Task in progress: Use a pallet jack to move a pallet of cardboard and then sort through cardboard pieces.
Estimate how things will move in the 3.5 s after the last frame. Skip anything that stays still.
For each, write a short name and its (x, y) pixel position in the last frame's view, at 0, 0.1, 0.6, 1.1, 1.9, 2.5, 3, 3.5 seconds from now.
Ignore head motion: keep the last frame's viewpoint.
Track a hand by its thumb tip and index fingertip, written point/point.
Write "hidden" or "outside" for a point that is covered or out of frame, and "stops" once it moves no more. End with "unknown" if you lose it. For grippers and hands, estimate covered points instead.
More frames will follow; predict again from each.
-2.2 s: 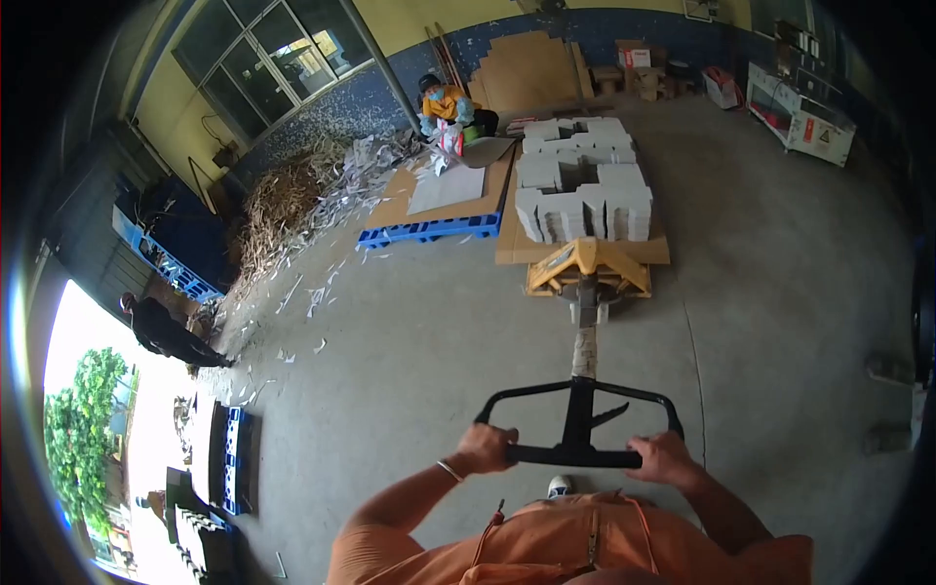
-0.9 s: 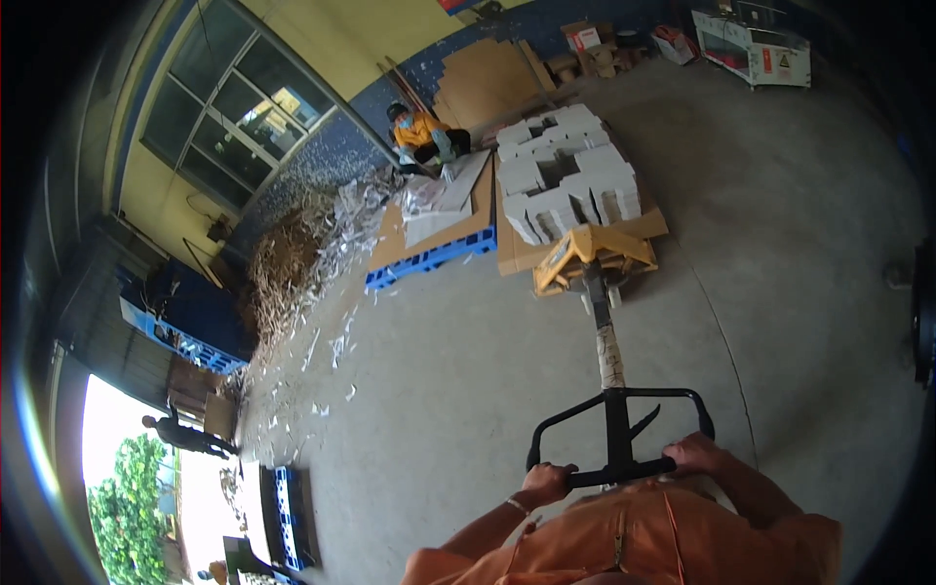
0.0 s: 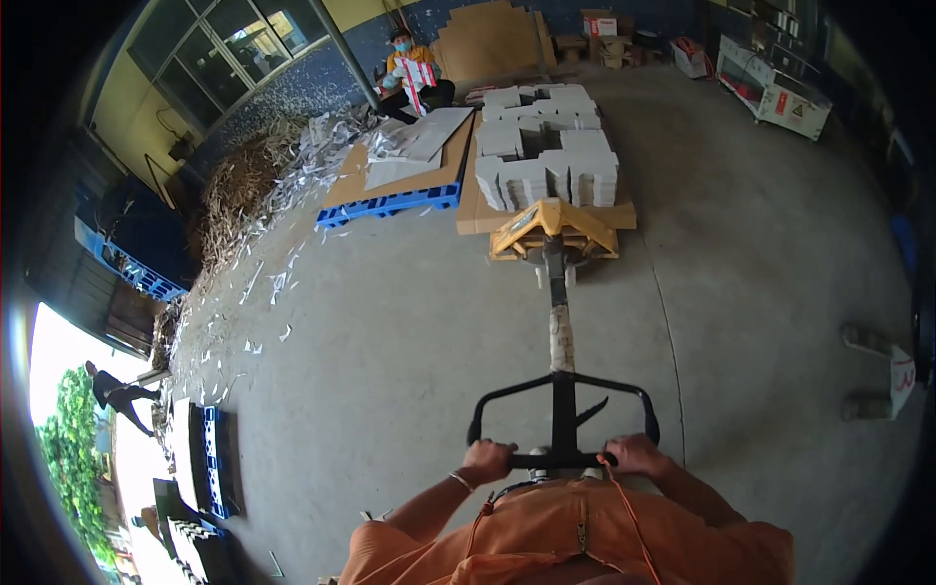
yellow pallet jack: (554, 252) (550, 252) (550, 254) (533, 251) (537, 259) (537, 258) (546, 256) (584, 251)
left hand: (510, 461)/(512, 453) (503, 443)/(509, 429) (518, 469)/(517, 467) (506, 401)/(513, 381) (512, 423)/(516, 408) (513, 426)/(517, 410) (511, 436)/(508, 428) (484, 362)/(489, 344)
right hand: (608, 466)/(608, 453) (620, 450)/(617, 427) (608, 466)/(614, 461) (629, 403)/(623, 378) (620, 426)/(620, 406) (621, 427)/(622, 411) (592, 446)/(597, 447) (608, 359)/(612, 335)

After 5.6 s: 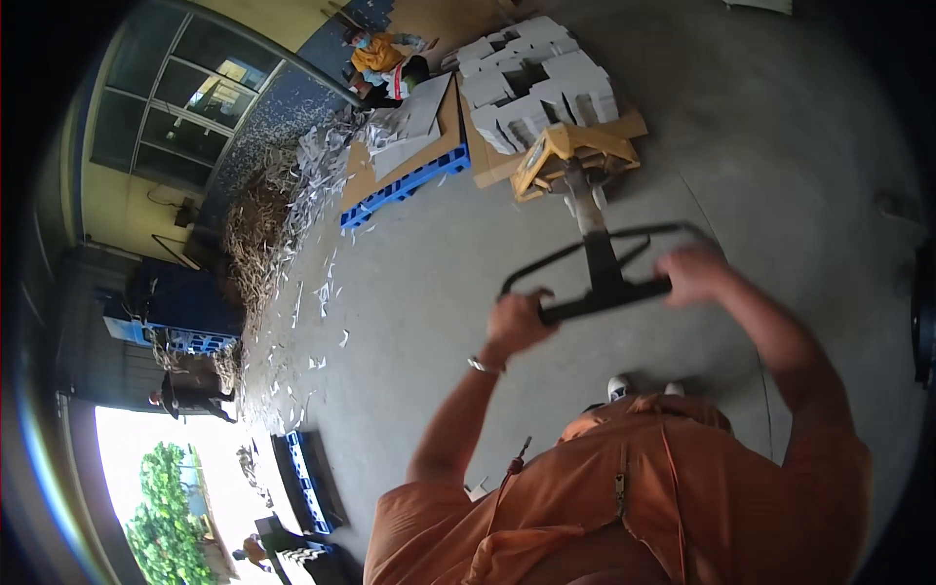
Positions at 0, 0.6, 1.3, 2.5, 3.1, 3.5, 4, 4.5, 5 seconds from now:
yellow pallet jack: (576, 173) (565, 175) (562, 171) (557, 150) stops
left hand: (550, 326)/(543, 302) (581, 381)/(575, 373) (585, 393)/(577, 377) (581, 213)/(573, 216) (638, 28)/(633, 30) (576, 94)/(580, 96) outside (555, 21)/(556, 26) (537, 7)/(538, 12)
right hand: (668, 302)/(660, 278) (676, 367)/(678, 355) (667, 373)/(668, 358) (776, 219)/(777, 221) (766, 111)/(768, 115) (673, 17)/(673, 19) (646, 8)/(647, 10) outside outside

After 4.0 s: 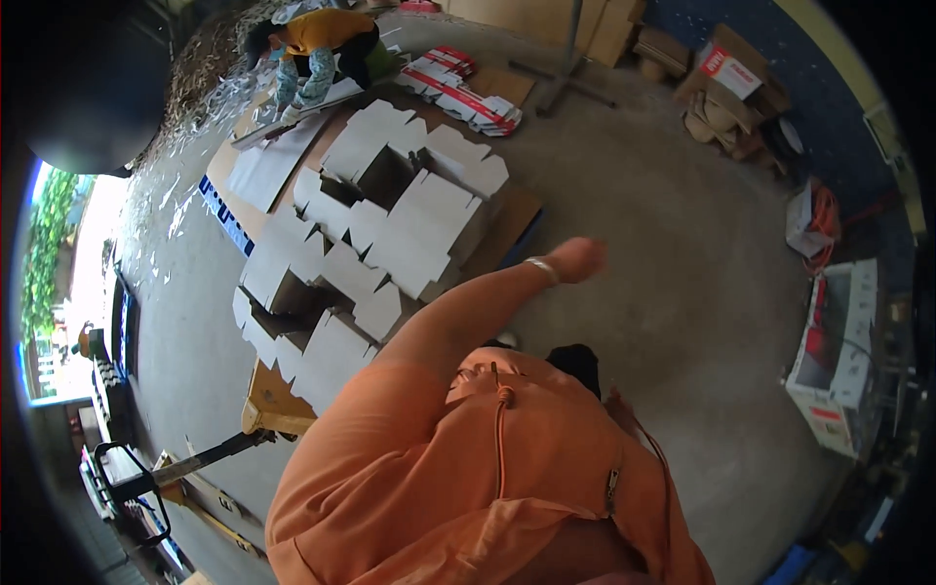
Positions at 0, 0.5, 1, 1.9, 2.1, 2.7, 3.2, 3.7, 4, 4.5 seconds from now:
stack of red and white box blanks: (456, 91) (456, 91) (456, 91) (456, 91) (458, 100) (464, 111) (456, 104) (446, 86) (444, 63) (469, 13)
left hand: (592, 268)/(590, 262) (479, 251)/(474, 256) (530, 177)/(525, 183) (531, 125)/(521, 131) (522, 125)/(514, 130) (510, 120)/(503, 124) (512, 120)/(506, 125) (513, 120)/(507, 126) (511, 122)/(507, 128) (488, 45)/(455, 53)
right hand: (606, 399)/(605, 397) (703, 272)/(700, 271) (644, 111)/(639, 112) (514, 90)/(513, 93) (496, 109)/(494, 106) (496, 121)/(497, 118) (495, 122)/(498, 117) (485, 98)/(490, 101) (467, 55)/(474, 57) outside

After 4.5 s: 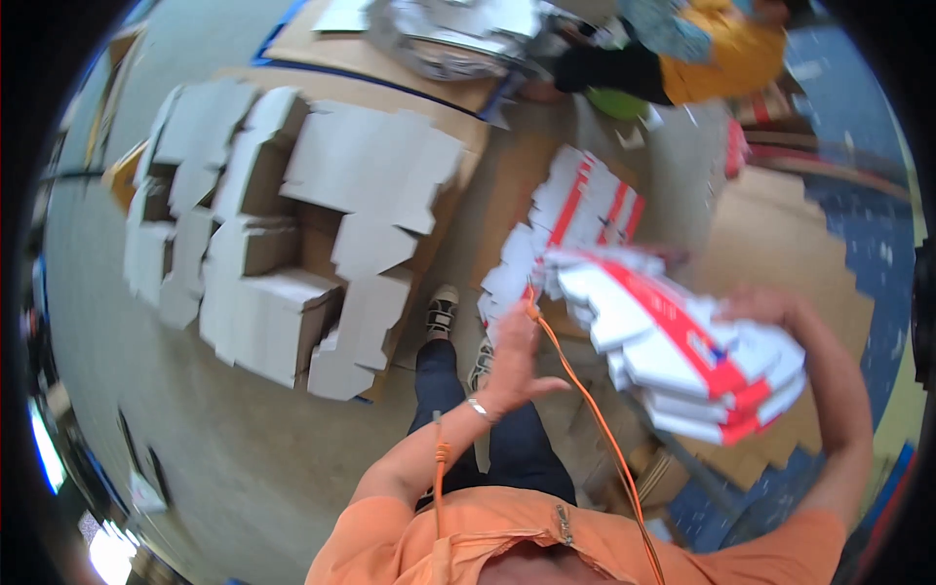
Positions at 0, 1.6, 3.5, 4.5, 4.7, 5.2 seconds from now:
stack of red and white box blanks: (665, 329) (109, 186) (262, 211) stops
stack of red and white box blanks: (563, 219) (563, 219) (563, 219) (516, 283) (517, 282) (530, 281)
left hand: (561, 380)/(540, 320) (96, 313)/(105, 280) (490, 286)/(477, 289) (500, 301)/(484, 293) (501, 303)/(485, 294) (505, 304)/(493, 302)

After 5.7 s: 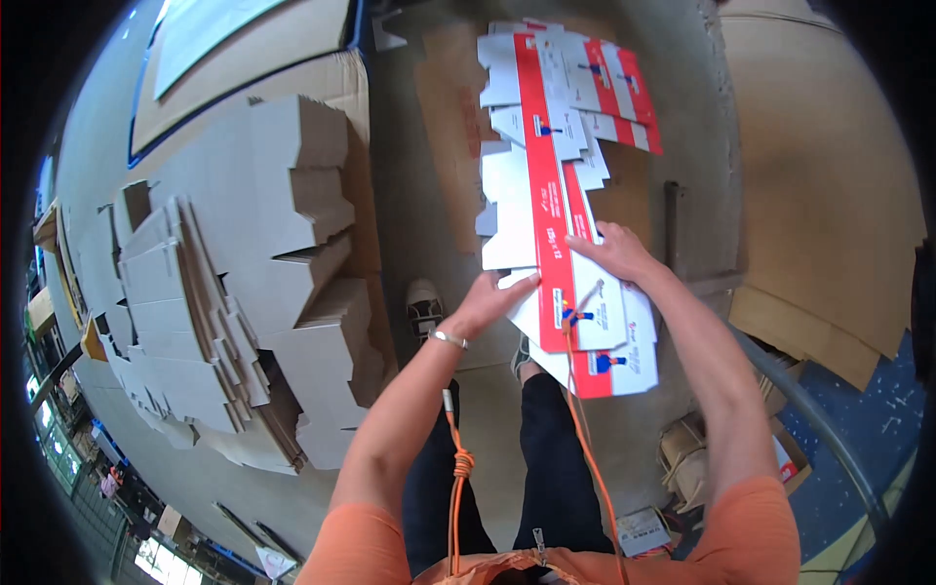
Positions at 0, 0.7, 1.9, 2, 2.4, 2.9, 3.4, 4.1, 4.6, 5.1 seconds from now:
stack of red and white box blanks: (556, 197) (601, 551) (533, 474) (516, 496) (515, 479) (559, 504) (566, 552) (585, 471) (626, 435) (623, 528)
left hand: (537, 280)/(524, 275) (564, 584)/(574, 554) (483, 513)/(501, 509) (495, 537)/(510, 529) (513, 531)/(513, 502) (484, 578)/(425, 528) (516, 555)/(515, 548) (542, 460)/(532, 424) (603, 447)/(599, 395) (607, 528)/(620, 493)
right hand: (572, 243)/(592, 246) (624, 493)/(641, 492) (565, 466)/(582, 463) (571, 488)/(586, 481) (568, 477)/(574, 466) (602, 496)/(611, 489) (619, 524)/(626, 514) (631, 474)/(637, 466) (691, 416)/(666, 381) (706, 510)/(683, 468)

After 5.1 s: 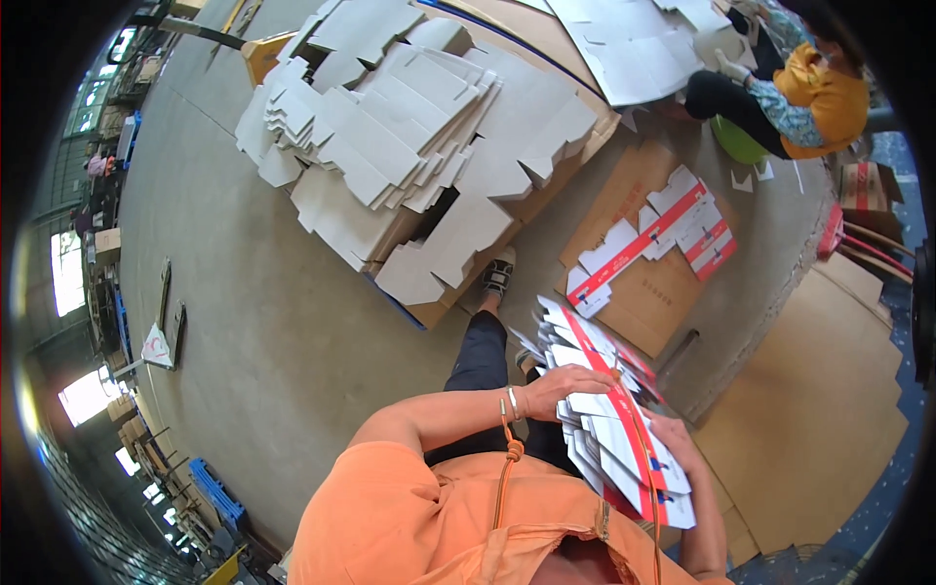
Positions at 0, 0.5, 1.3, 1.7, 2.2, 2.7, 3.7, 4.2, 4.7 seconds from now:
stack of red and white box blanks: (611, 402) (589, 373) (650, 391) (633, 288) outside (378, 104) (389, 101) stops
red and white box blank: (648, 238) (648, 238) (648, 238) (648, 238) (648, 238) (648, 238) (648, 238) (632, 263) (631, 254)
left hand: (585, 420)/(614, 389) (561, 405)/(586, 373) (568, 400)/(595, 356) (542, 320)/(549, 256) (214, 123)/(225, 95) (347, 125)/(312, 114) (469, 350)/(479, 331) (475, 346)/(480, 335) (473, 342)/(477, 331)
right hand: (654, 423)/(643, 408) (641, 401)/(624, 395) (725, 373)/(719, 340) (762, 253)/(726, 202) unknown

